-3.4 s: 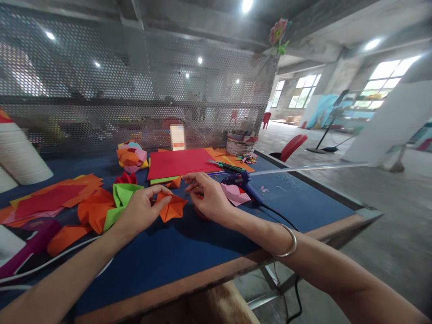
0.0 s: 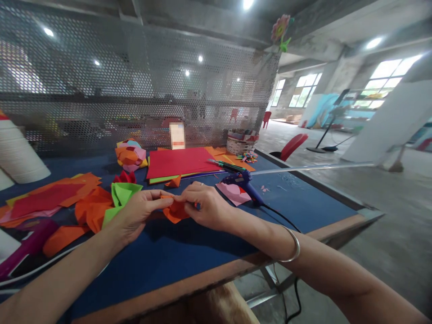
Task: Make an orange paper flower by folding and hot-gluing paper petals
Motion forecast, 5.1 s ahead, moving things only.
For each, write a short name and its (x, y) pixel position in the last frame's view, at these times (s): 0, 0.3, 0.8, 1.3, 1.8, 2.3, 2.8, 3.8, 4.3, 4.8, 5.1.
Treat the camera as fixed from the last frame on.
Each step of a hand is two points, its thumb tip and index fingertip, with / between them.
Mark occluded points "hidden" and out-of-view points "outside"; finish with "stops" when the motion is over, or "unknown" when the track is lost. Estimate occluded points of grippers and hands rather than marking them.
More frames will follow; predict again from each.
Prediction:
right hand: (188, 204)/(173, 206) (182, 199)/(177, 198) (187, 204)/(183, 206) (178, 200)/(179, 196) (189, 200)/(185, 200) (186, 198)/(180, 198) (186, 199)/(175, 205) (183, 201)/(181, 205) (186, 203)/(183, 206) (185, 201)/(181, 204) (185, 198)/(182, 203)

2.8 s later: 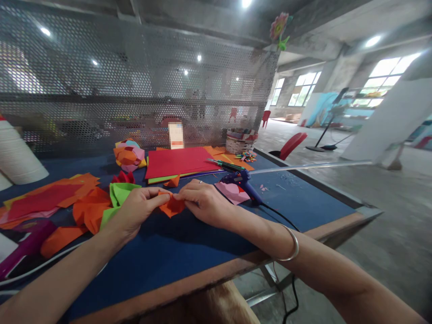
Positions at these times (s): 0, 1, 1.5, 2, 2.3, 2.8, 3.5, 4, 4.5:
folded orange paper petal: (171, 205) (172, 211) (175, 215) (175, 214) (176, 212) (174, 196) (173, 205) (170, 199) (170, 196)
left hand: (176, 197)/(175, 199) (174, 196)/(175, 201) (172, 201)/(175, 204) (172, 200)/(174, 204) (173, 200)/(174, 204) (168, 193)/(165, 192) (181, 198)/(180, 197) (180, 194)/(177, 193) (177, 193)/(175, 191)
right hand: (184, 198)/(173, 204) (181, 201)/(179, 205) (184, 203)/(181, 206) (183, 200)/(180, 204) (183, 198)/(180, 202) (185, 200)/(182, 201) (183, 192)/(179, 197) (217, 207)/(215, 206) (232, 187)/(232, 187)

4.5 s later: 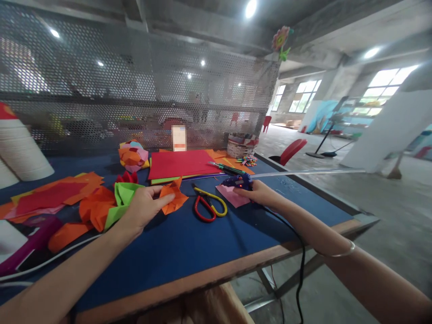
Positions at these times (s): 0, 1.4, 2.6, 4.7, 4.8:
blue hot glue gun: (241, 183) (196, 195) (198, 197) (235, 182) (234, 182)
right hand: (233, 190)/(233, 190) (191, 204)/(196, 203) (193, 203)/(203, 204) (226, 189)/(234, 195) (226, 189)/(234, 196)

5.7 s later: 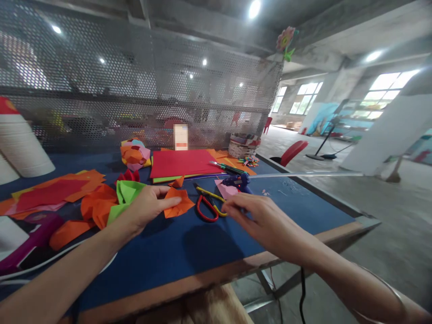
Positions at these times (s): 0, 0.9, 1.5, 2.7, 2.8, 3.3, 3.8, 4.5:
folded orange paper petal: (178, 202) (179, 213) (181, 212) (182, 211) (182, 211) (182, 215) (178, 199) (185, 200)
left hand: (188, 200)/(186, 198) (187, 211)/(189, 208) (187, 211)/(187, 212) (188, 204)/(189, 206) (187, 203)/(189, 206) (184, 200)/(185, 205) (174, 188)/(175, 190) (185, 195)/(185, 191)
right hand: (227, 205)/(225, 213) (185, 203)/(186, 206) (190, 202)/(185, 205) (191, 204)/(188, 203) (191, 204)/(188, 203) (191, 206)/(188, 208) (181, 199)/(186, 204) (194, 200)/(194, 203)

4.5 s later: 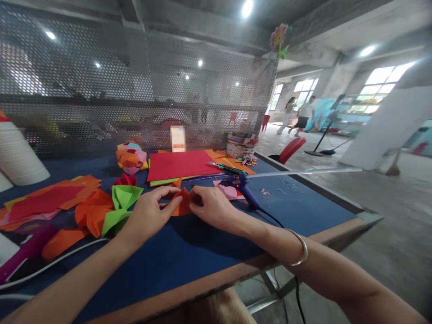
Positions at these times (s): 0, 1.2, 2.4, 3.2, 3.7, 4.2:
folded orange paper petal: (182, 203) (180, 212) (178, 208) (178, 208) (171, 201) (173, 202)
blue hot glue gun: (238, 184) (238, 184) (238, 184) (237, 182) (209, 186) (206, 197)
left hand: (181, 198)/(182, 194) (184, 204)/(183, 203) (182, 203)/(182, 202) (183, 203)/(182, 203) (175, 198)/(175, 197) (178, 199)/(177, 196)
right hand: (191, 203)/(192, 205) (187, 199)/(185, 203) (229, 210)/(239, 215) (233, 189)/(239, 195) (200, 195)/(200, 192) (199, 206)/(206, 206)

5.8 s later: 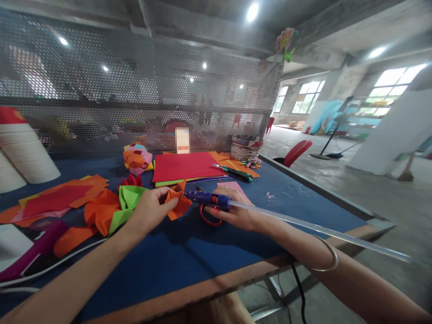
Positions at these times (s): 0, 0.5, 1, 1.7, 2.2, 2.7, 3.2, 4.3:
folded orange paper petal: (178, 203) (175, 201) (177, 202) (178, 203) (179, 204) (178, 203) (179, 203) (193, 203)
blue hot glue gun: (212, 199) (216, 199) (240, 186) (243, 185) (232, 203) (239, 189) (238, 195) (240, 192)
left hand: (185, 200)/(184, 195) (181, 196)/(180, 196) (183, 197)/(182, 197) (184, 198)/(183, 198) (185, 199)/(184, 199) (185, 199)/(184, 199) (184, 199)/(183, 198) (201, 197)/(200, 198)
right hand: (206, 210)/(212, 209) (211, 207)/(216, 208) (233, 192)/(233, 193) (239, 194)/(248, 197) (247, 212)/(252, 200) (245, 198)/(245, 202) (245, 198)/(245, 195) (250, 196)/(244, 194)

